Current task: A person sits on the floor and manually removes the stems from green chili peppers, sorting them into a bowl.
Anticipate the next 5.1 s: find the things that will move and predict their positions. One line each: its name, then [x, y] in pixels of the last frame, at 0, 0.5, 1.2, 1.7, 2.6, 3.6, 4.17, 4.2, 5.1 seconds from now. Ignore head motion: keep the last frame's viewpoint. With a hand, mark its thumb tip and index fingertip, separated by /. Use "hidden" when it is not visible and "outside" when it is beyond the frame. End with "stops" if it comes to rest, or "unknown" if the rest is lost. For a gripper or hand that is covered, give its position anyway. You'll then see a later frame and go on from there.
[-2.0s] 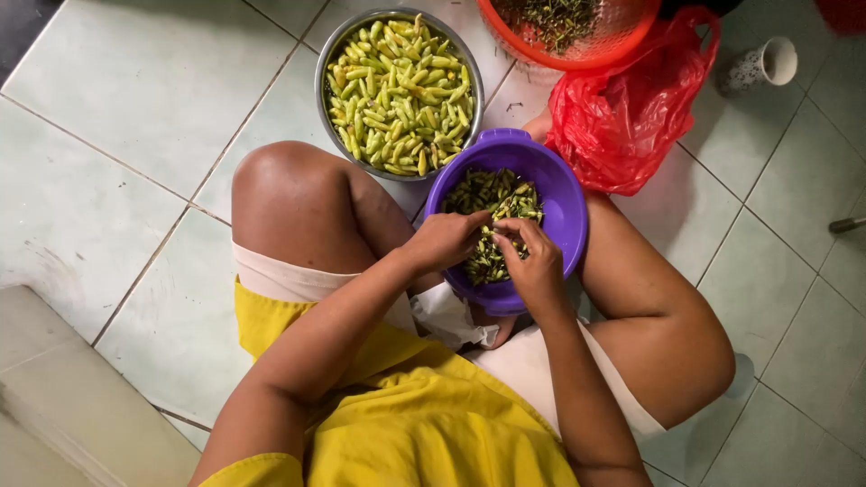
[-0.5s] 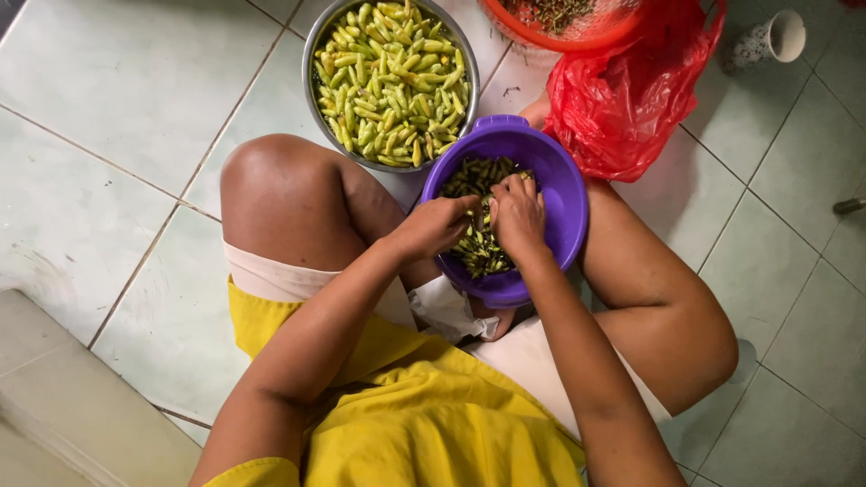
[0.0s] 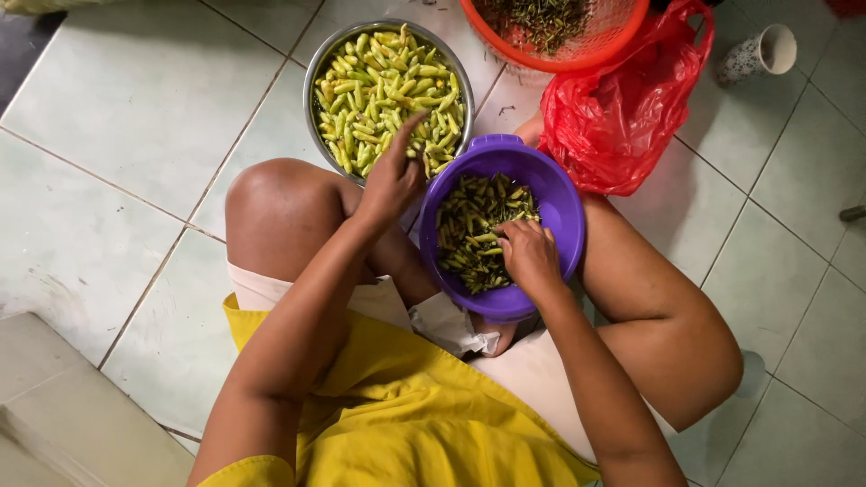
pale green chili pepper: hidden [510, 225] [498, 255] hidden hidden hidden hidden hidden hidden
left hand: [415, 160]/[427, 107] [480, 219]/[488, 175] [491, 254]/[494, 237] [488, 241]/[490, 228] [485, 256]/[483, 238] [490, 265]/[478, 254] [483, 268]/[473, 259] [484, 268]/[473, 258] [478, 263]/[472, 245]
right hand: [501, 243]/[498, 232] [527, 238]/[522, 225] [510, 262]/[513, 257] [517, 255]/[509, 247] [508, 253]/[500, 246] [534, 227]/[527, 214] [522, 247]/[523, 234] [524, 246]/[525, 232] [489, 248]/[491, 245]

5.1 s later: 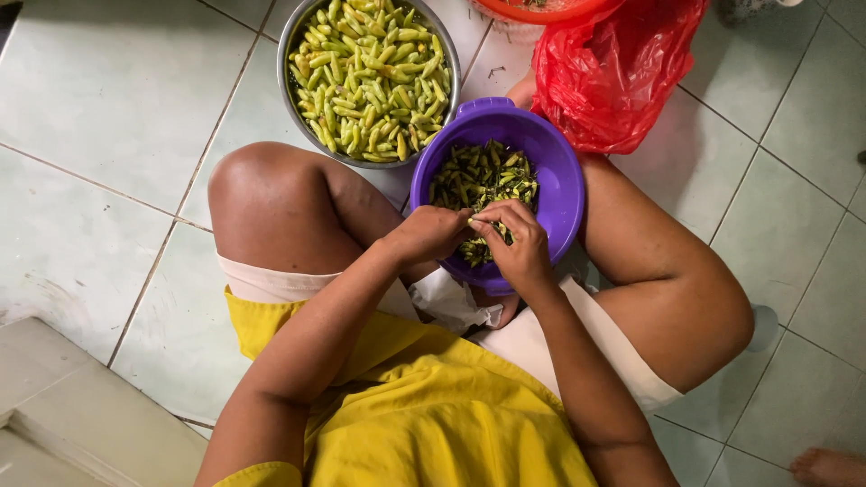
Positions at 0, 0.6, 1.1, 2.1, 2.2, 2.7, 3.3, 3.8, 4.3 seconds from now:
pale green chili pepper: hidden hidden hidden [479, 214] [483, 209] [488, 199] hidden hidden hidden
left hand: [471, 237]/[463, 219] [471, 239]/[468, 223] [469, 226]/[464, 209] [480, 217]/[483, 208] [481, 207]/[483, 207] [488, 199]/[489, 184] [414, 131]/[432, 143] [372, 97]/[393, 97] [374, 93]/[381, 55]
right hand: [474, 222]/[476, 218] [506, 204]/[507, 192] [480, 197]/[485, 189] [489, 212]/[486, 206] [492, 210]/[493, 205] [503, 198]/[500, 196] [501, 177]/[498, 171] [467, 197]/[475, 190] [490, 224]/[490, 211]

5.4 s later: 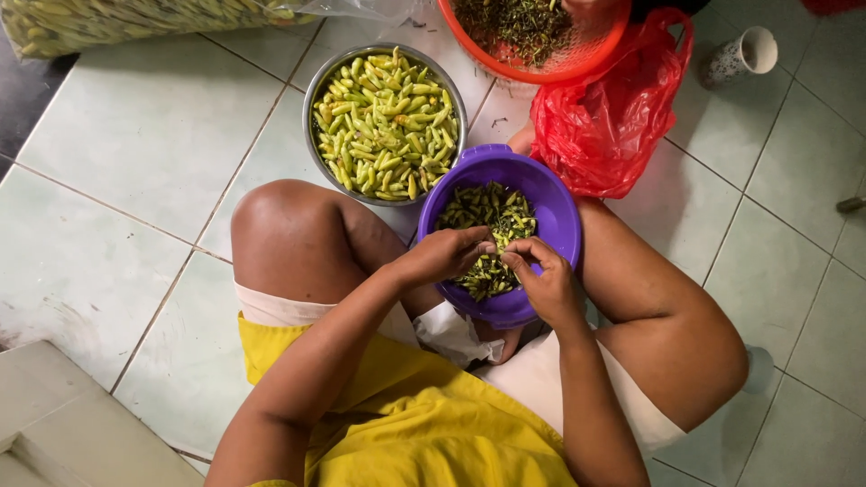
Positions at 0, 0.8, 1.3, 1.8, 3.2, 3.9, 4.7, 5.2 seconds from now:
small green chili pepper: [494, 249] [406, 137] hidden hidden hidden hidden hidden hidden
small green chili pepper: hidden hidden hidden hidden [534, 224] [482, 247] hidden hidden
left hand: [491, 244]/[492, 237] [400, 145]/[411, 137] [413, 145]/[398, 106] [412, 157]/[418, 127] [444, 200]/[463, 190] [471, 249]/[481, 236] [461, 251]/[476, 235] [455, 254]/[471, 238]
right hand: [504, 255]/[504, 255] [475, 255]/[473, 246] [502, 242]/[495, 223] [459, 250]/[460, 226] [530, 231]/[520, 216] [484, 255]/[479, 261] [484, 262]/[482, 259] [506, 268]/[499, 247]

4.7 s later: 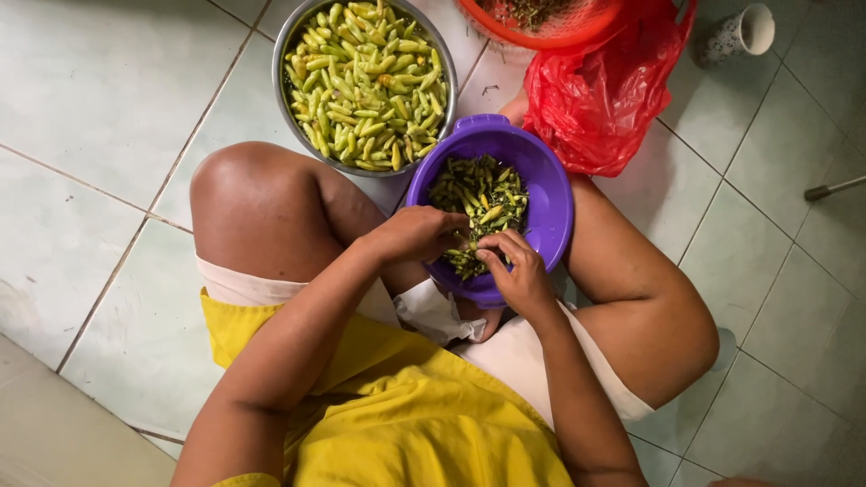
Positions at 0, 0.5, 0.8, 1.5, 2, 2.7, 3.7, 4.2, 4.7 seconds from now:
long light green chili pepper: hidden hidden hidden hidden hidden hidden [451, 218] [466, 211] [477, 213]
left hand: [454, 238]/[468, 222] [448, 242]/[464, 225] [458, 244]/[465, 236] [440, 241]/[456, 227] [378, 120]/[357, 71] [470, 213]/[473, 211] [399, 137]/[411, 113] [455, 204]/[464, 187] [469, 217]/[469, 212]
right hand: [480, 252]/[477, 248] [500, 257]/[493, 235] [784, 248]/outside [456, 211]/[460, 204] [479, 216]/[476, 201] [484, 215]/[487, 213] [466, 230]/[465, 222] [479, 225]/[478, 214] [483, 219]/[483, 219]

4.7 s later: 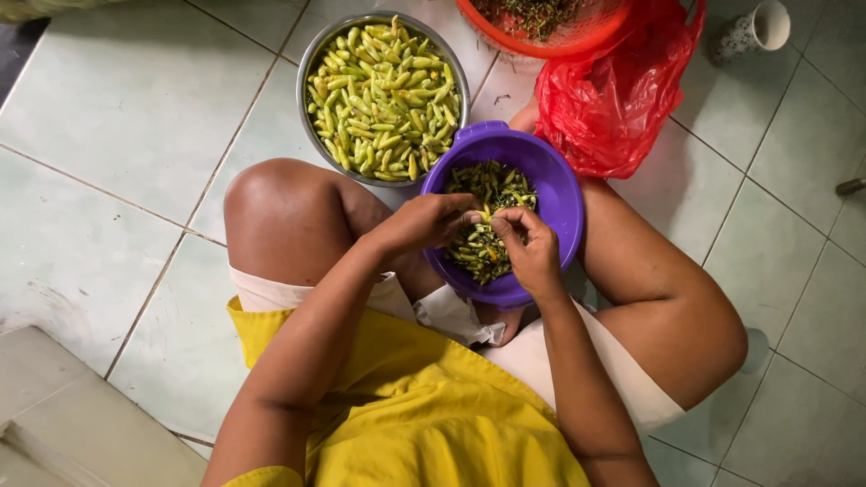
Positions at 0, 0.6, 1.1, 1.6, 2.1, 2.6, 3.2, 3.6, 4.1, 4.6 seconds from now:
long light green chili pepper: [484, 215] [451, 177] hidden hidden hidden hidden hidden hidden hidden hidden
yellow-orange chili pepper: hidden hidden [506, 199] [496, 199] [491, 210] [492, 212] [418, 128] hidden hidden hidden
yellow-green chili pepper: hidden hidden hidden hidden hidden hidden hidden [488, 222] [501, 209] [492, 219]
left hand: [477, 218]/[477, 215] [443, 184]/[449, 173] [390, 127]/[358, 84] [482, 204]/[488, 190] [480, 209]/[481, 203] [480, 209]/[480, 210] [413, 131]/[409, 124] [404, 129]/[362, 80] [477, 211]/[487, 177] [482, 219]/[491, 201]
right hand: [490, 220]/[491, 220] [502, 221]/[493, 208] [507, 213]/[509, 198] [511, 209]/[509, 198] [500, 215]/[499, 215] [504, 217]/[500, 217] [473, 203]/[470, 185] [494, 235]/[487, 213] [514, 207]/[518, 202] [504, 211]/[500, 215]

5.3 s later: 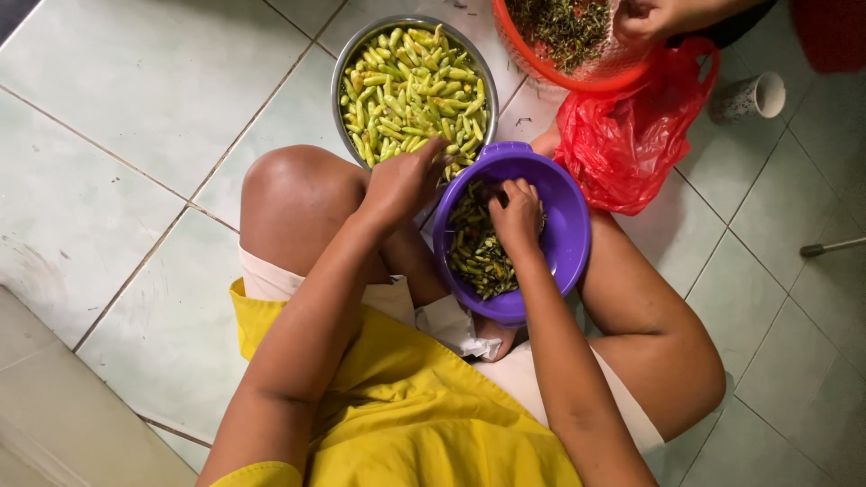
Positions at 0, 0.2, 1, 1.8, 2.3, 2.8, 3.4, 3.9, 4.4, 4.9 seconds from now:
pale yellow-green chili pepper: hidden hidden hidden hidden hidden [500, 244] [486, 229] [462, 165] [447, 132] hidden
slim pale green chili pepper: hidden hidden hidden hidden hidden hidden hidden hidden [500, 238] [510, 211]
left hand: [444, 168]/[446, 146] [432, 144]/[437, 106] [493, 231]/[501, 213] [469, 229]/[469, 222] [454, 241]/[450, 235] [467, 248]/[469, 241] [482, 233]/[484, 231] [462, 176]/[466, 173] [444, 145]/[446, 127] [488, 200]/[498, 185]
right hand: [494, 199]/[499, 196] [500, 207]/[504, 204] [521, 219]/[519, 216] [504, 150]/[511, 119] [501, 214]/[508, 195] [511, 254]/[507, 241] [497, 228]/[496, 229] [492, 204]/[493, 193] [502, 244]/[500, 227] [523, 217]/[528, 205]

